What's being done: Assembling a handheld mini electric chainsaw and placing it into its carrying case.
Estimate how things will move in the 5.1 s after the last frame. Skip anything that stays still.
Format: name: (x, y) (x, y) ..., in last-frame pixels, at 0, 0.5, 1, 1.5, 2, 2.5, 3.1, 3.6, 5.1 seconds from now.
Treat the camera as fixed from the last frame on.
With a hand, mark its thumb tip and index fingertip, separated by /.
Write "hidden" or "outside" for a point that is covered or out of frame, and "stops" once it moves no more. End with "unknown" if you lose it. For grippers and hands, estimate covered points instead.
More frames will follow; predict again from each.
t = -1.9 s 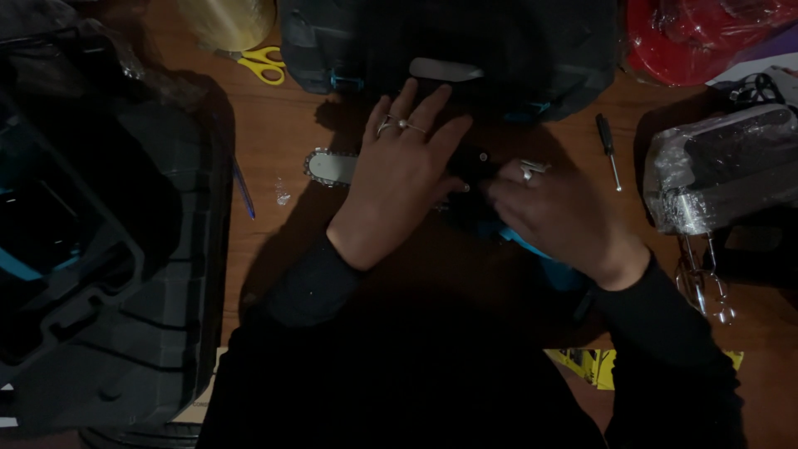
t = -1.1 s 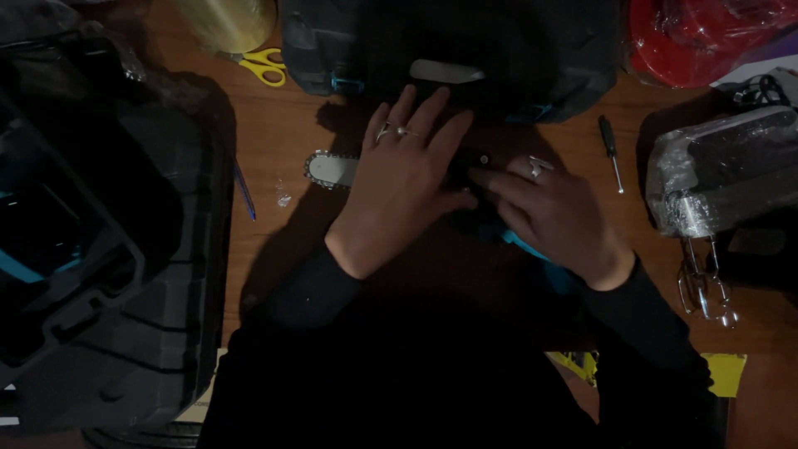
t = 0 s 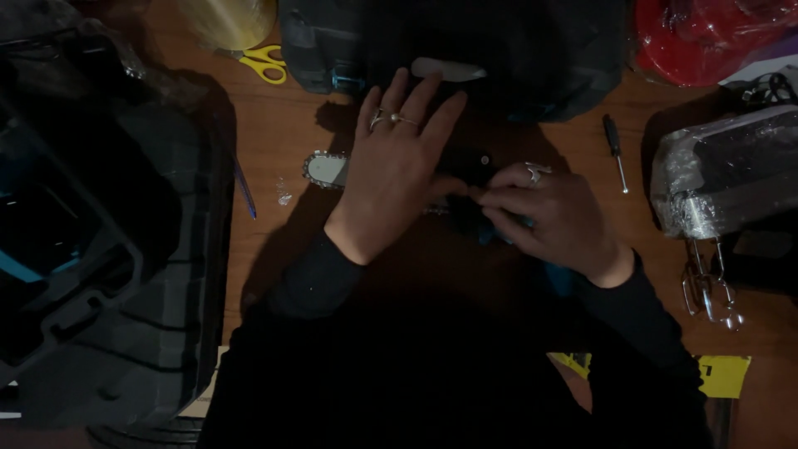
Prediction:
left hand: (460, 181)/(460, 93) (452, 178)/(457, 102) (461, 173)/(463, 97) (470, 185)/(464, 97) (466, 201)/(470, 105) (461, 200)/(466, 108) (457, 192)/(457, 156) (457, 190)/(457, 157) (476, 204)/(467, 107)
right hand: (485, 211)/(484, 200) (494, 208)/(489, 199) (490, 216)/(478, 210) (488, 214)/(487, 179) (480, 230)/(478, 176) (482, 230)/(487, 184) (481, 230)/(487, 196) (481, 230)/(486, 196) (492, 202)/(476, 183)

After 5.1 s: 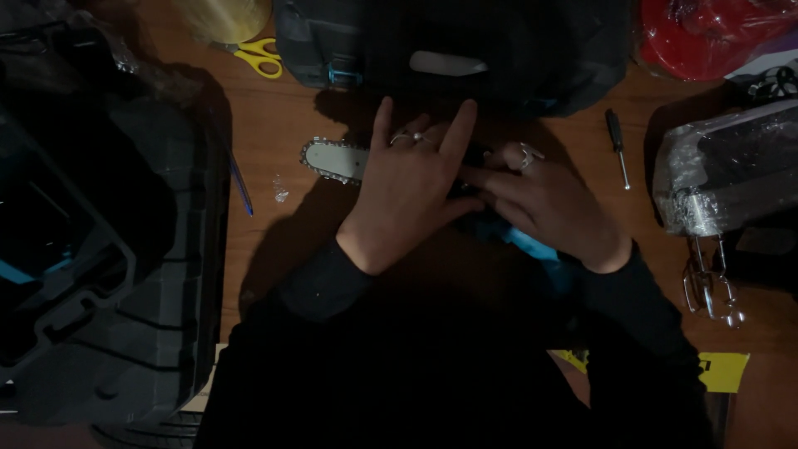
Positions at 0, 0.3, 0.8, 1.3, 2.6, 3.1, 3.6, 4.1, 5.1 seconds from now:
left hand: (476, 200)/(467, 100) (479, 201)/(468, 100) (433, 204)/(452, 134) (430, 207)/(451, 133) (424, 197)/(447, 131) (430, 176)/(445, 128) (432, 173)/(446, 127) (428, 169)/(448, 125) (441, 172)/(441, 132)
right hand: (492, 198)/(476, 179) (493, 199)/(477, 181) (488, 200)/(466, 178) (483, 200)/(475, 176) (496, 185)/(465, 183) (492, 181)/(469, 173) (485, 179)/(490, 175) (476, 188)/(491, 182) (481, 173)/(513, 176)

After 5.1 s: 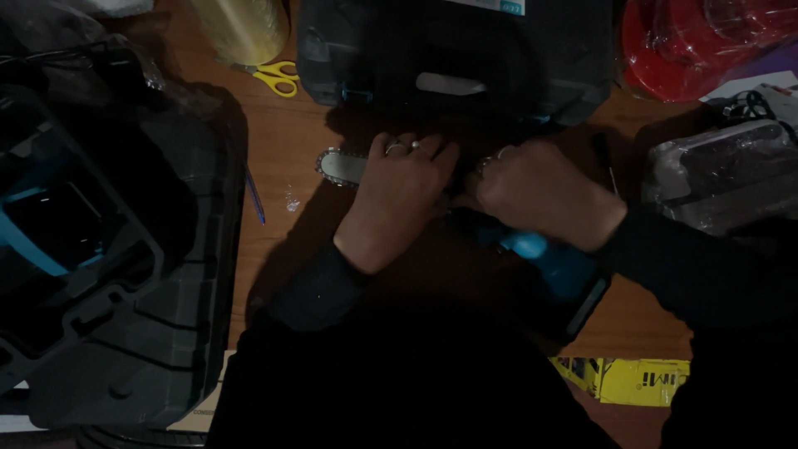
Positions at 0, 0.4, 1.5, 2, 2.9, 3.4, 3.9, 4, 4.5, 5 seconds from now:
teal and black mini chainsaw: (466, 215) (467, 215) (470, 211) (474, 212) (474, 210) (495, 211) (493, 208) (492, 204) (546, 206) (574, 200)
left hand: (448, 189)/(448, 153) (437, 184)/(449, 153) (436, 183)/(452, 147) (443, 177)/(460, 145) (438, 180)/(455, 148) (450, 211)/(468, 151) (371, 193)/(351, 160) (377, 191)/(377, 175) (467, 192)/(459, 133) (571, 206)/(577, 189)
right hand: (485, 191)/(514, 194) (476, 197)/(509, 202) (495, 181)/(460, 186) (489, 181)/(476, 177) (484, 193)/(513, 203) (538, 231)/(546, 193) (511, 264)/(526, 237) (512, 264)/(527, 238) (525, 241)/(555, 205) (508, 206)/(514, 193)

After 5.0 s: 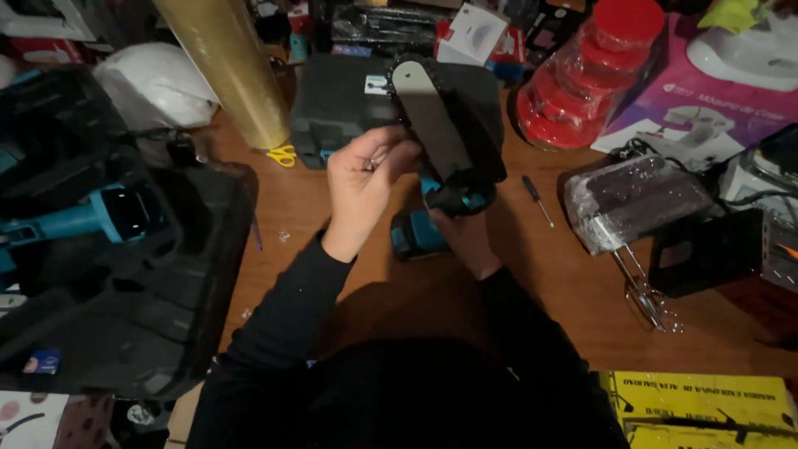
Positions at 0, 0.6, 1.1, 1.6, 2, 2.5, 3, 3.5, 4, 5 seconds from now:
left hand: (412, 149)/(412, 138) (426, 179)/(425, 171) (425, 193)/(425, 182) (427, 190)/(414, 185) (425, 164)/(416, 156) (425, 166)/(414, 162) (424, 167)/(416, 163) (424, 173)/(419, 166) (426, 184)/(414, 183) (425, 187)/(421, 175)
right hand: (429, 208)/(432, 200) (425, 208)/(431, 190) (426, 211)/(429, 194) (508, 216)/(499, 189) (489, 153)/(500, 108) (533, 134)/(528, 109) (509, 137)/(524, 106) (490, 147)/(498, 126) (490, 149)/(495, 126) (492, 155)/(496, 130)

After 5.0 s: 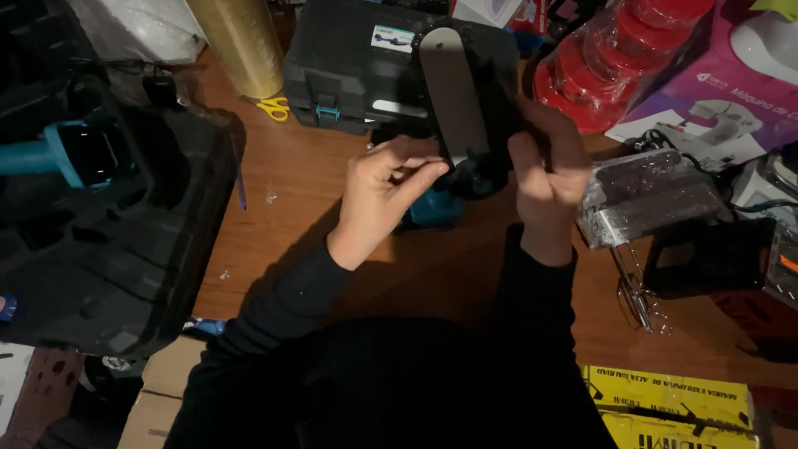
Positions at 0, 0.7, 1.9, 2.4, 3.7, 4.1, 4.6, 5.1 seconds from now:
left hand: (440, 168)/(436, 154) (439, 171)/(435, 160) (445, 169)/(434, 156) (440, 170)/(419, 143) (441, 172)/(418, 150) (438, 175)/(416, 142) (439, 174)/(417, 152) (442, 171)/(415, 154)

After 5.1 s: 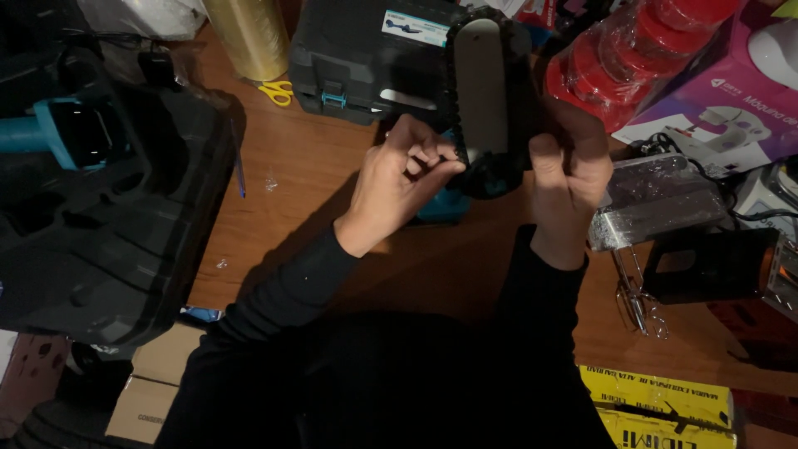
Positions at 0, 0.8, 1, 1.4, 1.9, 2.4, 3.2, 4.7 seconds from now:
small black-handled screwdriver: hidden hidden hidden hidden hidden (558, 183) (558, 183) (521, 205)
left hand: (457, 165)/(430, 146) (461, 158)/(461, 152) (464, 160)/(464, 151) (463, 168)/(460, 154) (460, 174)/(458, 156) (438, 185)/(434, 145) (446, 230)/(438, 169) (451, 224)/(446, 168)
right hand: (537, 137)/(548, 107) (539, 139)/(544, 114) (538, 141)/(547, 110) (530, 149)/(541, 125) (540, 139)/(546, 129) (594, 145)/(602, 136) (560, 231)/(583, 213) (515, 239)/(515, 215)

